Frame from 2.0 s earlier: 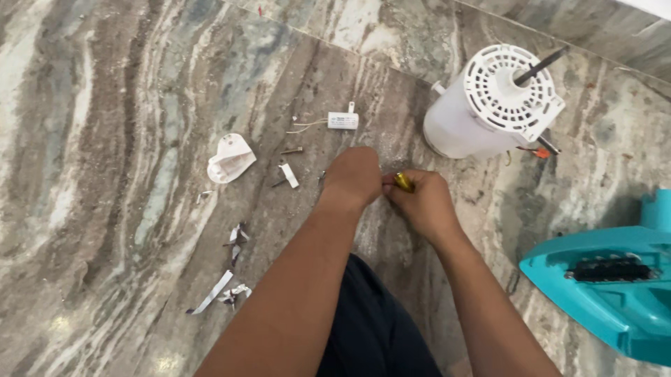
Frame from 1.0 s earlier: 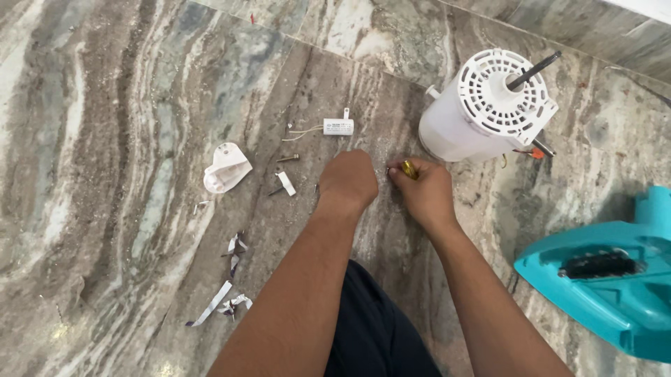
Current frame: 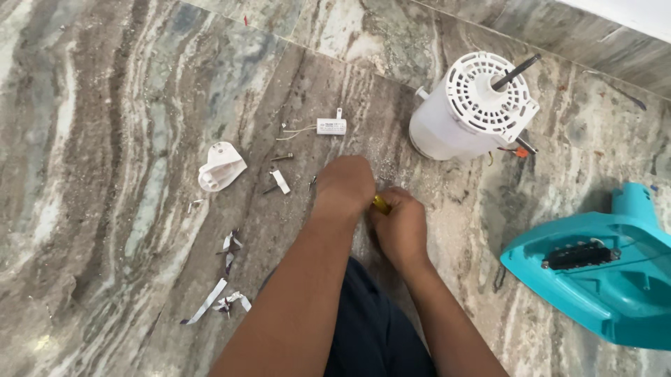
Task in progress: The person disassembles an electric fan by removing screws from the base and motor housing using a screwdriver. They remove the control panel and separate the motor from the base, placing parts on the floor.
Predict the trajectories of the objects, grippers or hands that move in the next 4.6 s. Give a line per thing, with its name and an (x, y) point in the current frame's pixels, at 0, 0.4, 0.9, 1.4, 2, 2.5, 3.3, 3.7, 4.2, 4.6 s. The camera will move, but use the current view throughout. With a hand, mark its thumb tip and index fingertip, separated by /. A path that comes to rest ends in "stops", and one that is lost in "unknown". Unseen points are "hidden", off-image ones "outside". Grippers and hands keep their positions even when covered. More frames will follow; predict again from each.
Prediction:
yellow-handled screwdriver: (382, 205) (380, 213) (420, 213) (407, 205) (414, 172) (403, 165) (382, 122) (437, 138) outside outside
teal plastic fan base: (602, 274) (602, 274) (602, 274) (602, 274) (602, 274) (602, 274) (602, 274) (602, 274) (602, 274) (597, 259)
left hand: (359, 181)/(359, 180) (351, 207)/(346, 200) (345, 192)/(344, 187) (369, 194)/(365, 189) (381, 171)/(378, 164) (364, 164)/(365, 160) (358, 149)/(358, 147) (345, 153)/(342, 136) (521, 278)/(521, 253) (569, 291)/(580, 238)
right hand: (372, 210)/(371, 202) (363, 222)/(363, 213) (398, 213)/(397, 207) (385, 210)/(380, 209) (383, 177)/(386, 169) (377, 169)/(384, 155) (364, 129)/(370, 127) (414, 148)/(408, 139) outside outside

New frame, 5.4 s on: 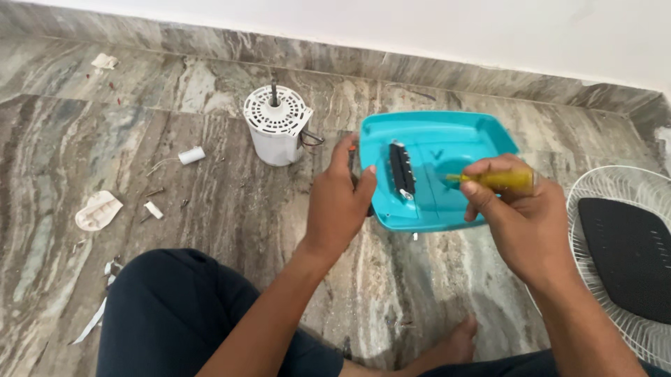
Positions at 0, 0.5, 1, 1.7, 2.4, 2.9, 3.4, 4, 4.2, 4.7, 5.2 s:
yellow-handled screwdriver: (495, 180) (474, 115) (494, 107) (486, 115) (489, 116) (488, 114) (482, 111) (492, 109) (495, 110) stops
teal plastic fan base: (435, 171) (443, 167) (450, 161) (459, 159) (457, 159) (458, 161) (454, 162) (451, 177) stops
black switch panel with white buttons: (402, 170) (406, 155) (423, 141) (434, 136) (433, 135) (433, 138) (431, 138) (441, 138) (443, 134) stops
left hand: (371, 172)/(356, 140) (393, 161)/(377, 116) (437, 172)/(414, 150) (442, 165)/(426, 151) (438, 164)/(424, 150) (425, 166)/(426, 149) (409, 154)/(423, 145) (432, 154)/(434, 127) (438, 155)/(439, 135) stops
right hand: (467, 189)/(468, 179) (467, 117)/(455, 121) (479, 112)/(477, 108) (468, 122)/(514, 79) (467, 122)/(513, 81) (466, 124)/(506, 79) (461, 127)/(505, 77) (479, 120)/(525, 74) (482, 121)/(530, 74) (482, 122)/(528, 74) (486, 122)/(523, 77)

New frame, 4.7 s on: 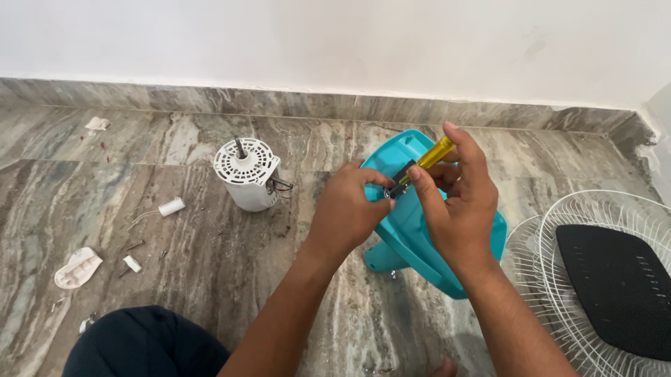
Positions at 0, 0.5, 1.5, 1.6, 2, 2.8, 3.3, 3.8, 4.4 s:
right hand: (415, 170)/(447, 124) (418, 171)/(442, 127) (426, 167)/(452, 133) (427, 170)/(453, 131) (423, 168)/(445, 131) (429, 172)/(453, 134) (423, 172)/(455, 138) (427, 173)/(456, 136) (425, 172)/(462, 138)

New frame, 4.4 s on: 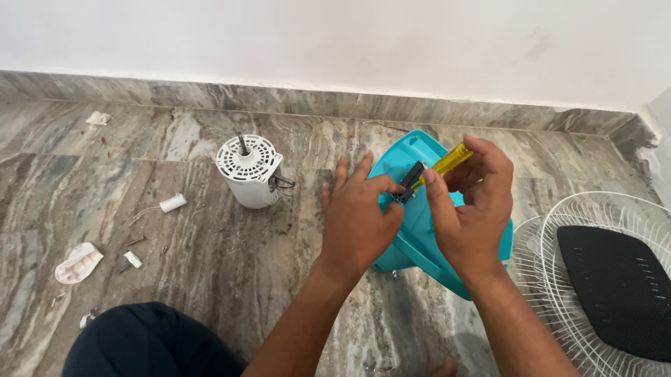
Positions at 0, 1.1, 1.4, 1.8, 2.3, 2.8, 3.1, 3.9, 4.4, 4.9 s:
yellow-handled screwdriver: (443, 164) (441, 167) (443, 169) (441, 168) (442, 169) (445, 167) (449, 167) (433, 189) stops
right hand: (430, 173)/(468, 139) (432, 176)/(465, 139) (441, 171)/(463, 141) (447, 176)/(465, 144) (431, 174)/(462, 141) (439, 172)/(467, 139) (450, 172)/(473, 140) (405, 203)/(424, 141) (407, 210)/(426, 137) (409, 207)/(425, 138)

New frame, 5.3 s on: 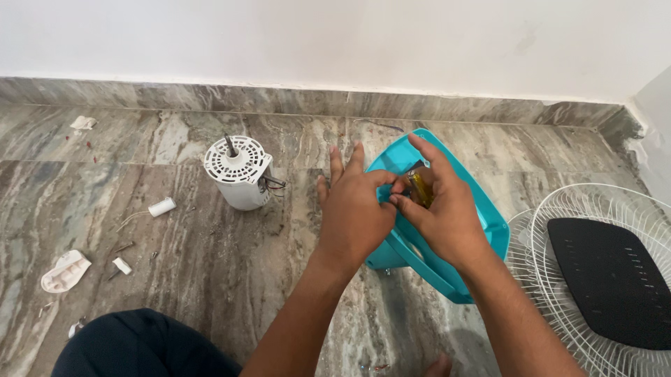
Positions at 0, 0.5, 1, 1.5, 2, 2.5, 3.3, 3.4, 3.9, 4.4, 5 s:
yellow-handled screwdriver: (419, 186) (423, 187) (419, 188) (418, 187) (438, 182) (422, 188) (380, 214) (381, 214) (357, 233) (300, 253) (229, 230)
teal plastic fan base: (429, 218) (430, 218) (429, 217) (430, 216) (424, 215) (398, 219) (380, 241) (385, 241) (409, 264) stops
black switch panel with white buttons: (409, 175) (411, 175) (411, 174) (405, 181) (401, 179) (359, 195) (344, 227) (345, 227) (353, 250) stops
left hand: (390, 203)/(396, 189) (385, 207)/(398, 184) (387, 206)/(397, 185) (389, 202)/(398, 185) (377, 208)/(389, 179) (327, 233)/(344, 204) (338, 270)/(337, 240) (340, 270)/(338, 241) (321, 259)/(313, 231) (227, 254)/(228, 238) (189, 241)/(197, 233)
right hand: (396, 203)/(410, 139) (399, 201)/(412, 137) (397, 201)/(407, 140) (394, 200)/(399, 151) (408, 188)/(413, 153) (400, 198)/(402, 164) (366, 223)/(366, 190) (366, 220)/(367, 189) (343, 245)/(338, 218) (281, 262)/(275, 236) (211, 243)/(217, 225)

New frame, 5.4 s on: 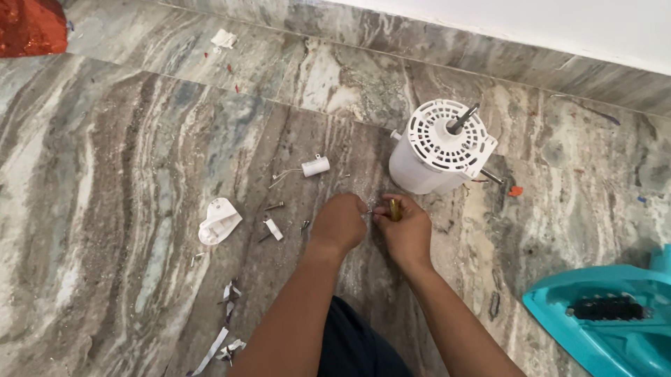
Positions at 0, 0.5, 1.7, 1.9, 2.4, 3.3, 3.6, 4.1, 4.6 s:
yellow-handled screwdriver: (394, 209) (390, 214) (467, 274) (628, 362) outside outside outside outside outside
black switch panel with white buttons: (607, 308) (607, 308) (607, 308) (607, 308) (624, 318) (600, 321) (580, 322) (605, 348) (597, 350)
left hand: (356, 217)/(361, 208) (354, 217)/(363, 202) (391, 219)/(394, 207) (483, 251)/(486, 238) (638, 341)/(633, 298) (593, 325)/(593, 305) (573, 331)/(576, 315) (611, 376)/(594, 306) (577, 366)/(582, 322)
right hand: (378, 217)/(384, 199) (377, 219)/(383, 199) (447, 280)/(443, 262) (590, 361)/(581, 335) (662, 358)/(667, 326) (646, 349)/(639, 329) (664, 351)/(653, 331) (643, 367)/(627, 346) outside/(629, 343)

